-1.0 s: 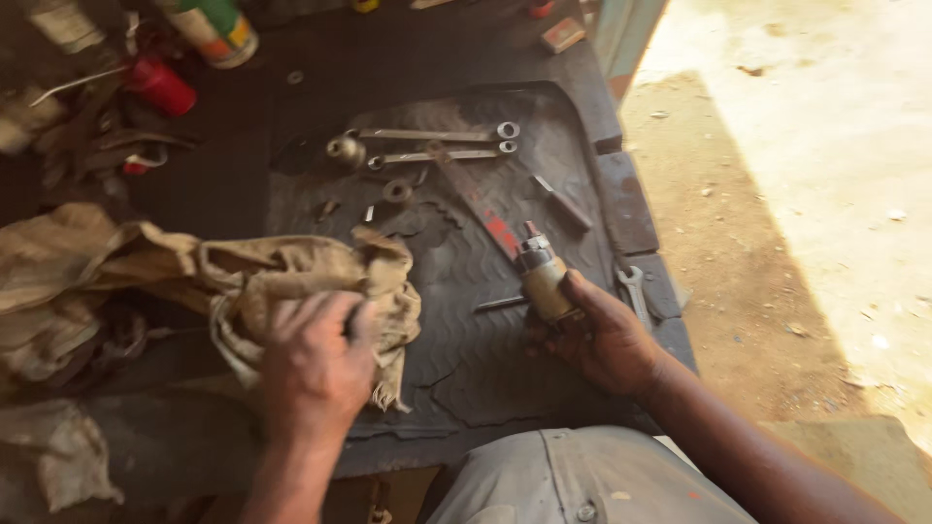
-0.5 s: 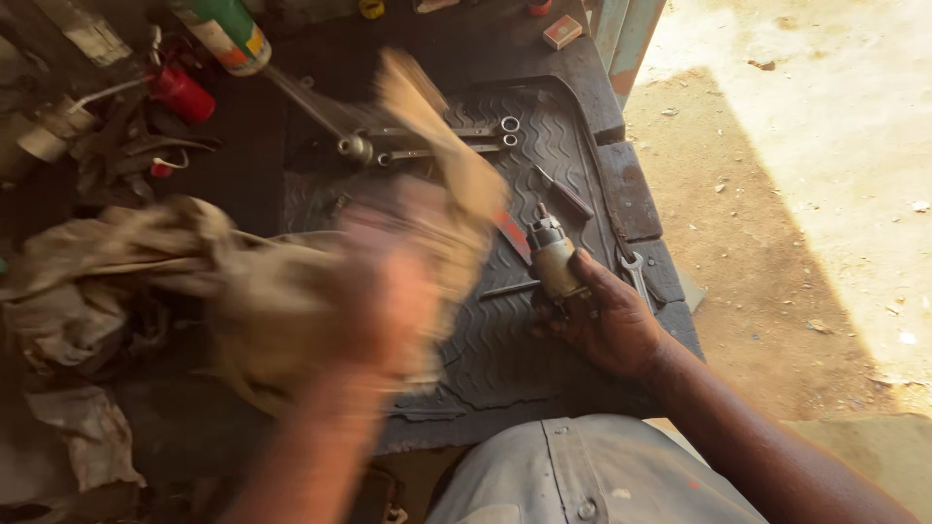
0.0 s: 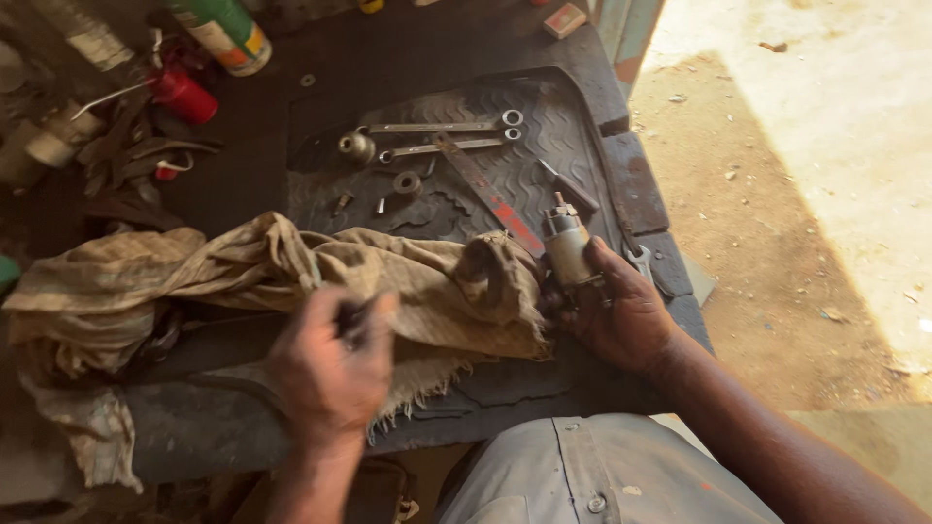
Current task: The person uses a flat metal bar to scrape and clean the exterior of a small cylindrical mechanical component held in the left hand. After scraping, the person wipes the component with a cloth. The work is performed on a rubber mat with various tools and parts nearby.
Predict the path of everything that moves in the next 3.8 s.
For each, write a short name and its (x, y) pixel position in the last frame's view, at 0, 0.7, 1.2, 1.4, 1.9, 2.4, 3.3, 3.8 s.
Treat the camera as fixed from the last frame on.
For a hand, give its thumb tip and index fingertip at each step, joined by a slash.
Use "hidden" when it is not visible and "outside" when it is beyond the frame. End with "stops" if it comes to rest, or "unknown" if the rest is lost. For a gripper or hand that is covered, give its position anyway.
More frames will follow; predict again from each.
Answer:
dirty beige cloth rag: (291, 284) (311, 305) (301, 280) (301, 280) (300, 281) (314, 301) (275, 301) (249, 306)
cylindrical metal solenoid: (568, 247) (572, 242) (570, 252) (585, 250) (563, 265) (563, 258) (497, 267) (496, 270)
left hand: (387, 294)/(363, 313) (326, 319)/(356, 310) (510, 337)/(507, 329) (439, 329)/(444, 354) (477, 273)/(465, 316) (401, 364)/(424, 324) (519, 284)/(529, 256) (477, 278)/(523, 268)
right hand: (598, 241)/(553, 247) (596, 235)/(554, 237) (595, 248)/(563, 247) (612, 249)/(581, 247) (581, 268)/(547, 253) (588, 260)/(552, 254) (540, 316)/(530, 233) (503, 316)/(511, 218)

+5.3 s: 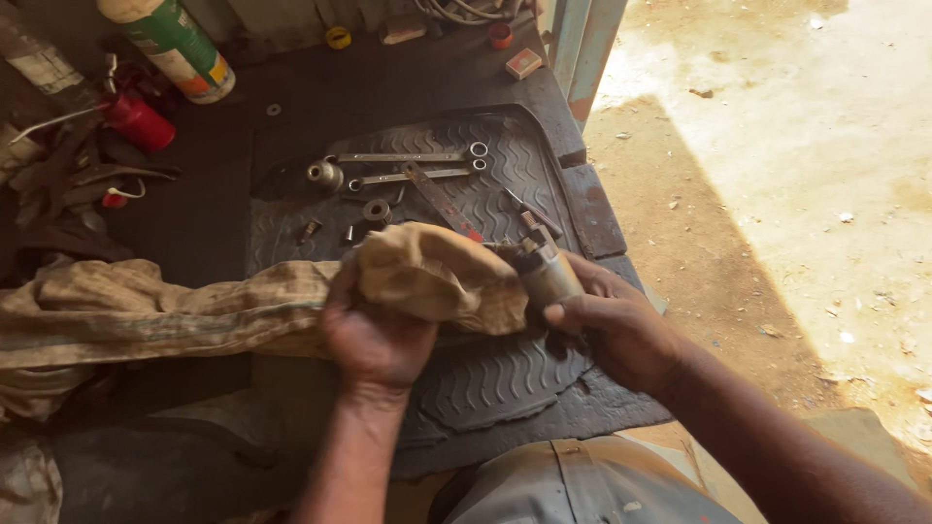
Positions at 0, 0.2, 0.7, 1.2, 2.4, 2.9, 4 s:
dirty beige cloth rag: (269, 309) (282, 308) (290, 313) (263, 312) (284, 304) (285, 292) (307, 287)
cylindrical metal solenoid: (548, 277) (573, 272) (556, 257) (504, 273) (482, 307) (473, 308) (519, 312)
left hand: (346, 257)/(375, 234) (394, 355)/(417, 281) (553, 317)/(542, 295) (533, 300)/(522, 267) (533, 339)/(495, 275) (524, 332)/(493, 277) (550, 330)/(526, 286)
right hand: (551, 316)/(521, 269) (585, 266)/(554, 259) (558, 257)/(536, 236) (493, 291)/(507, 249) (575, 307)/(576, 293) (571, 307)/(570, 292) (542, 336)/(541, 302)

